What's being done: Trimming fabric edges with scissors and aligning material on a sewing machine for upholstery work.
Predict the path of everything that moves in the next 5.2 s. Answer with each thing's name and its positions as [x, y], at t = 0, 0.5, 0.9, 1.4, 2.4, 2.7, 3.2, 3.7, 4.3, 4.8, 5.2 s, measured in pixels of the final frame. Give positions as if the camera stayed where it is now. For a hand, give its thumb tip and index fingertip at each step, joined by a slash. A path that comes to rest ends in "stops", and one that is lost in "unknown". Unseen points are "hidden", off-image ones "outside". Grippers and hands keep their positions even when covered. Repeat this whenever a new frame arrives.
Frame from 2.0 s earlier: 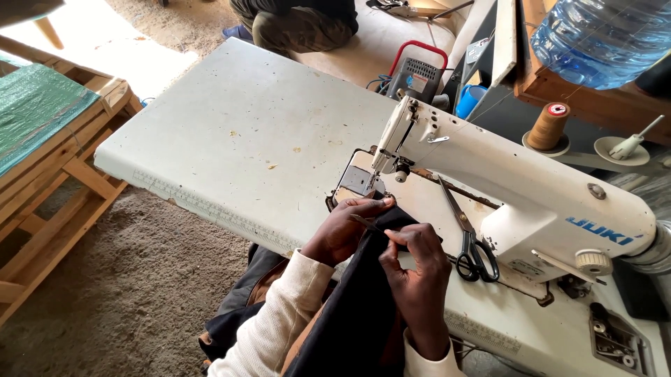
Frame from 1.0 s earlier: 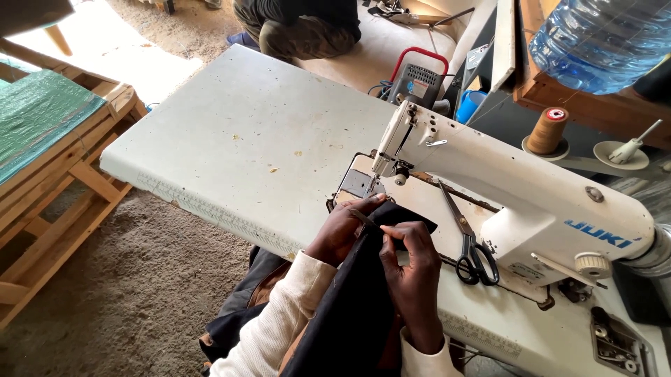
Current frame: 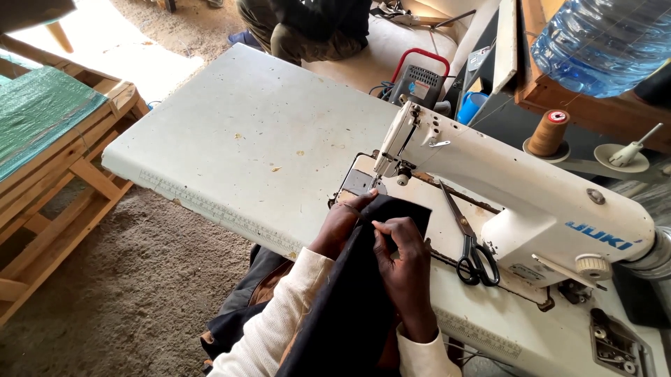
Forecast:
left hand: [376, 190]/[378, 197] [371, 186]/[374, 198] [369, 187]/[368, 200] [375, 184]/[365, 202] [373, 197]/[364, 205] [371, 196]/[367, 200] stops
right hand: [379, 233]/[374, 227] [381, 231]/[377, 226] [376, 230]/[372, 225] [383, 230]/[377, 222] [381, 228]/[375, 216] [377, 225]/[370, 215] [377, 226]/[371, 218] [376, 225]/[370, 217] [372, 225]/[366, 216] stops

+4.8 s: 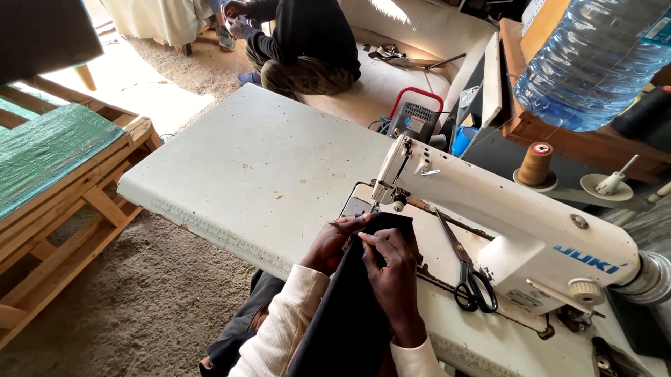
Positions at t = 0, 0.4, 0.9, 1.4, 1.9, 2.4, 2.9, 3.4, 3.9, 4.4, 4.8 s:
black fabric piece with brown trim: [345, 316] [346, 316] [346, 316] [347, 320] [347, 321] [348, 322] [349, 320] [349, 322] [343, 325] [348, 315] [360, 310]
small metal blade: [344, 229] [344, 230] [353, 225] [349, 230] [349, 230] [350, 230] [355, 225] [345, 226] [383, 226] [413, 304] [425, 335]
left hand: [368, 217]/[369, 218] [369, 216]/[366, 221] [369, 214]/[372, 214] [369, 213]/[368, 217] [367, 211]/[366, 218] [368, 211]/[367, 218] [372, 209]/[368, 213] [371, 210]/[367, 215] [366, 228]/[368, 237] [378, 235]/[373, 242] [391, 239]/[400, 231]
right hand: [367, 244]/[360, 234] [367, 244]/[361, 235] [372, 242]/[367, 234] [371, 246]/[365, 238] [370, 245]/[366, 242] [371, 245]/[367, 241] [373, 238]/[367, 233] [368, 238]/[361, 232] [394, 242]/[390, 239] [412, 284]/[411, 284] [430, 325]/[429, 308]

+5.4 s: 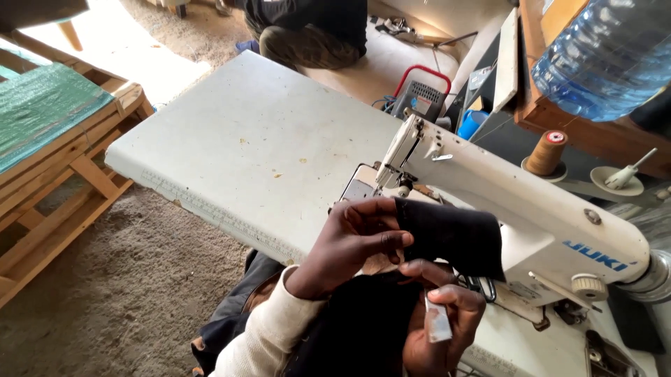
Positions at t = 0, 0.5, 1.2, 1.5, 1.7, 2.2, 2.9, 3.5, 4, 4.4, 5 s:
black fabric piece with brown trim: [369, 309] [369, 310] [392, 292] [400, 296] [401, 302] [399, 314] [403, 310] [407, 310] [385, 303] stops
small metal blade: [436, 317] [468, 326] [498, 304] [491, 304] [483, 295] [434, 243] [433, 250] [446, 252] [449, 248] [446, 246] [459, 256]
left hand: [406, 240]/[406, 213] [420, 237]/[399, 257] [416, 235]/[407, 193] [418, 230]/[410, 219] [423, 237]/[431, 200] [432, 264]/[441, 203] [440, 272]/[451, 201] [437, 253]/[442, 191] [415, 215]/[437, 185] [406, 218]/[379, 232] [407, 231]/[425, 229]
right hand: [438, 306]/[439, 299] [455, 307]/[453, 301] [484, 290]/[485, 282] [483, 289]/[482, 281] [478, 284]/[475, 277] [462, 257]/[456, 252] [460, 259]/[457, 257] [478, 259]/[473, 256] [476, 254]/[470, 252] [469, 256]/[466, 252] [480, 264]/[479, 259]

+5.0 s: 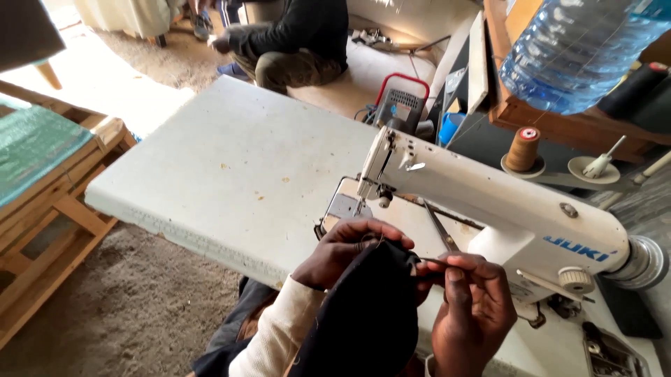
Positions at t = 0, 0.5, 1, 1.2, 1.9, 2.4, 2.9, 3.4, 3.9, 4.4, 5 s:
black fabric piece with brown trim: [367, 316] [384, 315] [402, 319] [399, 318] [405, 325] [397, 320] [391, 311] [383, 311] stops
small metal blade: [432, 261] [459, 284] [425, 248] [425, 242] [437, 247] [419, 229] [417, 222] [416, 218] [415, 212] [406, 211] [403, 212]
left hand: [380, 241]/[397, 237] [414, 247]/[417, 253] [421, 235]/[430, 241] [423, 234]/[437, 236] [440, 250]/[446, 253] [425, 237]/[430, 243] [416, 225]/[422, 231] [409, 222]/[411, 233] [418, 220]/[421, 229] [412, 219]/[416, 224] [408, 220]/[412, 222]
right hand: [451, 267]/[451, 262] [482, 288]/[483, 279] [476, 264]/[475, 252] [471, 256]/[470, 248] [482, 273]/[481, 266] [462, 256]/[460, 248] [455, 244]/[448, 234] [446, 239]/[438, 227] [452, 233]/[448, 226] [442, 230]/[432, 221] [436, 233]/[429, 221]

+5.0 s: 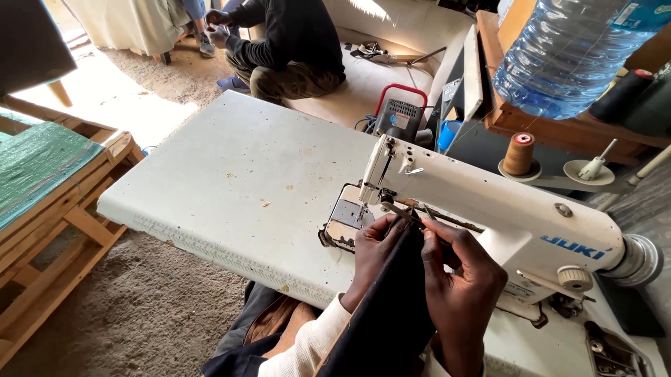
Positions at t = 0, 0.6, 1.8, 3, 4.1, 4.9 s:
black fabric piece with brown trim: [388, 308] [385, 305] [384, 308] [318, 291] [345, 286] [367, 300]
small metal blade: [402, 213] [394, 216] [390, 220] [480, 264] [644, 362] hidden
left hand: [408, 222]/[411, 225] [402, 219]/[406, 222] [397, 217]/[402, 222] [291, 188]/[297, 191] [348, 215]/[346, 206] [409, 254]/[411, 240]
right hand: [434, 233]/[427, 220] [426, 234]/[419, 223] [414, 235]/[408, 225] [491, 276]/[489, 268] outside/[658, 372] [453, 263]/[458, 234]

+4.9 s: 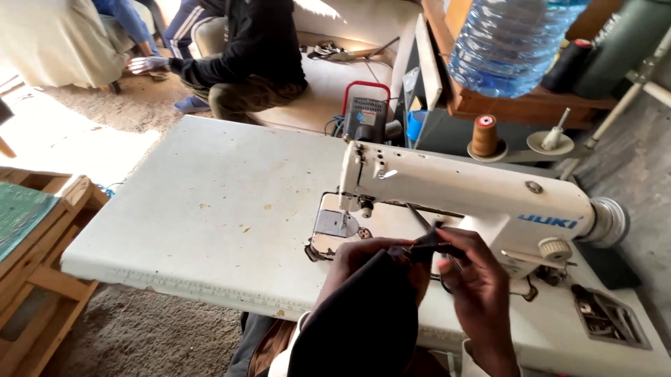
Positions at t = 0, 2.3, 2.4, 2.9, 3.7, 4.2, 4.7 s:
black fabric piece with brown trim: [362, 319] [398, 318] [399, 320] [367, 305] [374, 314] [374, 318] [365, 307]
left hand: [395, 266]/[395, 251] [276, 281]/[258, 270] [279, 282]/[259, 269] outside/[417, 342] [366, 355]/[348, 345] outside/[315, 371] [335, 340]/[343, 348]
right hand: [439, 266]/[439, 236] [622, 250]/[613, 263] [622, 250]/[613, 263] outside/[428, 369] [509, 319]/[500, 279] unknown

